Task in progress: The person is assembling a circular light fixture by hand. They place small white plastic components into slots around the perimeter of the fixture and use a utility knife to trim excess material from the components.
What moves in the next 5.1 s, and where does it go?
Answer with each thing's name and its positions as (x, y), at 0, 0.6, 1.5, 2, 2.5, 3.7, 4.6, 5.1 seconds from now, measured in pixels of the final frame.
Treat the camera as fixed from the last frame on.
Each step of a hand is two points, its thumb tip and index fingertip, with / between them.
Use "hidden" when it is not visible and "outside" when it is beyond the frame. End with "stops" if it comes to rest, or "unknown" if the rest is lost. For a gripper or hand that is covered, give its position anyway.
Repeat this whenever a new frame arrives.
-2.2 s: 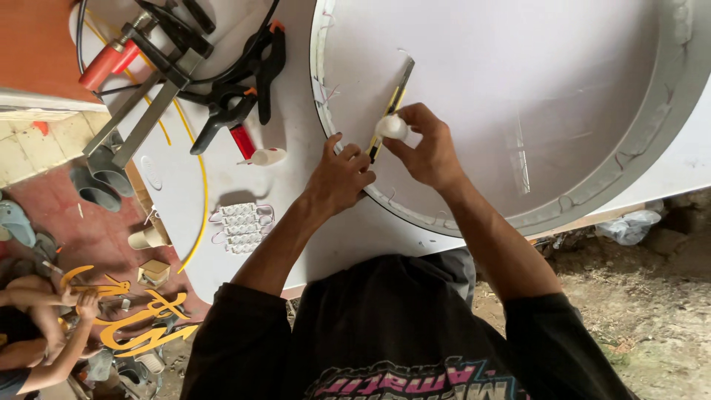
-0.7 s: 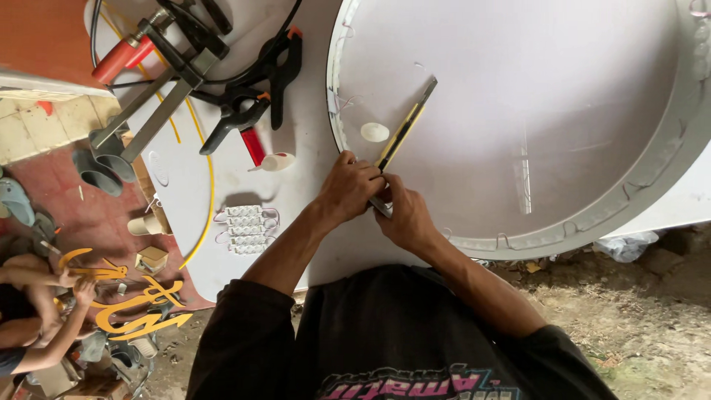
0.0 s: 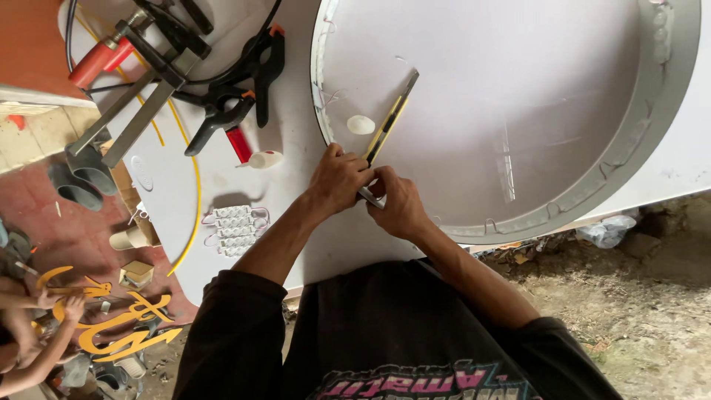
left hand: (368, 188)/(363, 182) (364, 187)/(360, 181) (364, 172)/(361, 181) stops
right hand: (370, 204)/(372, 178) (365, 203)/(370, 181) (368, 206)/(373, 199) stops

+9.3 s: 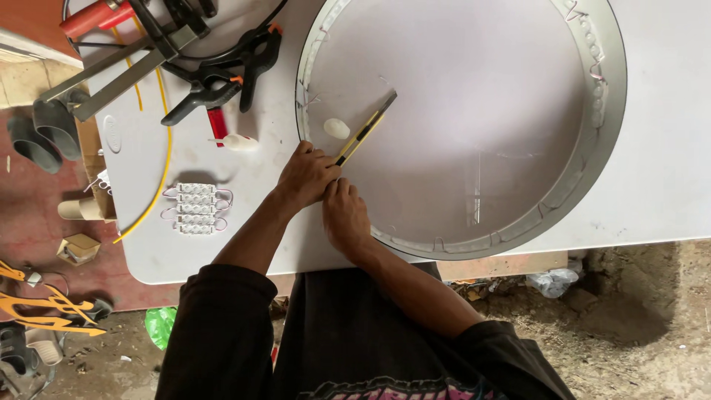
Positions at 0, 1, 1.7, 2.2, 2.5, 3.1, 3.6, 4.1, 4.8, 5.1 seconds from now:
small white glue bottle: (337, 129) (337, 129) (337, 129) (337, 129) (333, 71) (361, 147) (365, 173) (361, 174) stops
left hand: (333, 177)/(329, 179) (334, 174)/(331, 179) (347, 200)/(310, 149) (316, 131)/(305, 88) (327, 101)/(325, 69) (322, 150)/(336, 125) (324, 167)/(341, 161) stops
right hand: (334, 213)/(334, 199) (323, 218)/(334, 199) (346, 221)/(346, 199) (334, 137)/(354, 113) (334, 96)/(349, 62) (367, 167)/(370, 151) (374, 190)/(370, 175) (374, 189)/(367, 182) (368, 190)/(364, 181) (366, 191)/(363, 182)

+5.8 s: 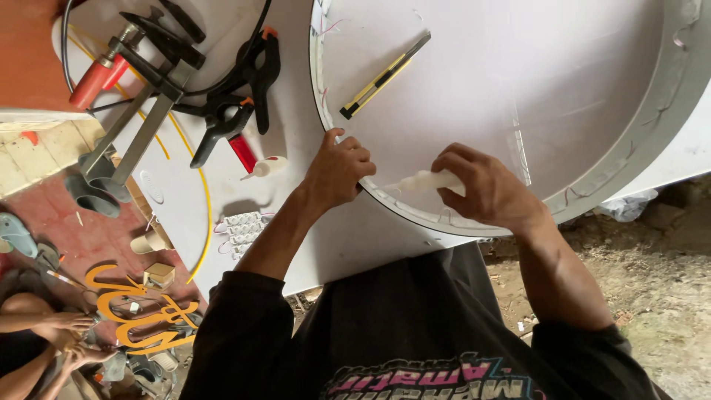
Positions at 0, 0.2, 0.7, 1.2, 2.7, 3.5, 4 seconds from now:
small white glue bottle: (431, 181) (447, 154) (382, 127) (379, 119) stops
left hand: (356, 175)/(371, 173) (360, 176)/(368, 177) (373, 187)/(369, 181) (380, 171)/(372, 177) (372, 174)/(372, 175) stops
right hand: (440, 194)/(431, 177) (440, 171)/(432, 150) (380, 138)/(383, 114) (375, 204)/(390, 163) (376, 193)/(378, 167) stops

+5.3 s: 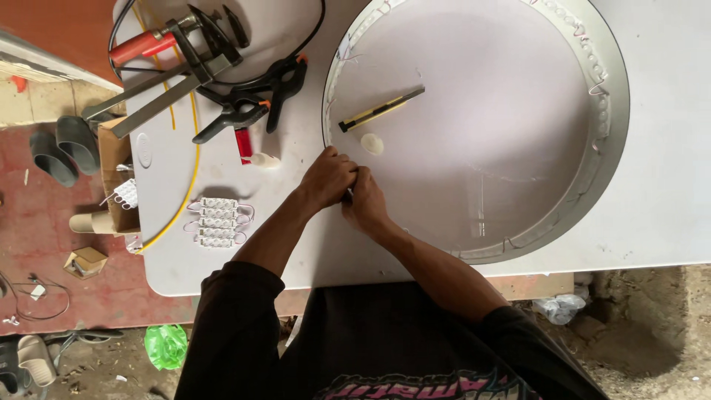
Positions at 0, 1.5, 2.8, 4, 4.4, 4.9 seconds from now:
left hand: (350, 184)/(348, 182) (348, 164)/(346, 166) stops
right hand: (346, 196)/(355, 177) (342, 179)/(351, 162) stops

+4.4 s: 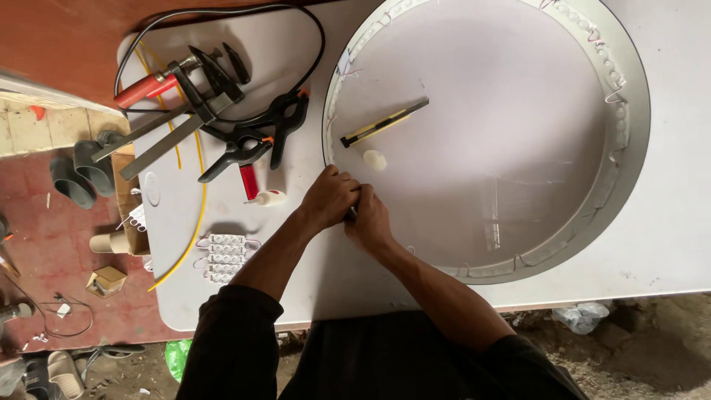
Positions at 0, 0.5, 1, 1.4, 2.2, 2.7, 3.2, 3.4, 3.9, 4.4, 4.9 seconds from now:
small white glue bottle: (374, 160) (374, 160) (379, 161) (420, 212) (395, 227) (385, 227) (383, 228) (386, 228) (397, 232) (399, 232) (405, 228)
left hand: (355, 198)/(352, 200) (355, 199)/(352, 199) (352, 202)/(361, 199) (381, 260)/(386, 233) (348, 236)/(362, 204) (346, 236)/(359, 212) (346, 234)/(359, 212) (349, 235)/(361, 212) (351, 233)/(361, 213) (349, 233)/(360, 214) (352, 231)/(359, 221)
right hand: (348, 214)/(357, 197) (345, 217)/(356, 196) (373, 166)/(376, 149) (419, 222)/(417, 207) (399, 235)/(395, 223) (395, 235)/(390, 221) (394, 239)/(389, 226) (396, 237)/(391, 225) (411, 238)/(403, 227) (413, 238)/(404, 225) (418, 232)/(408, 221)

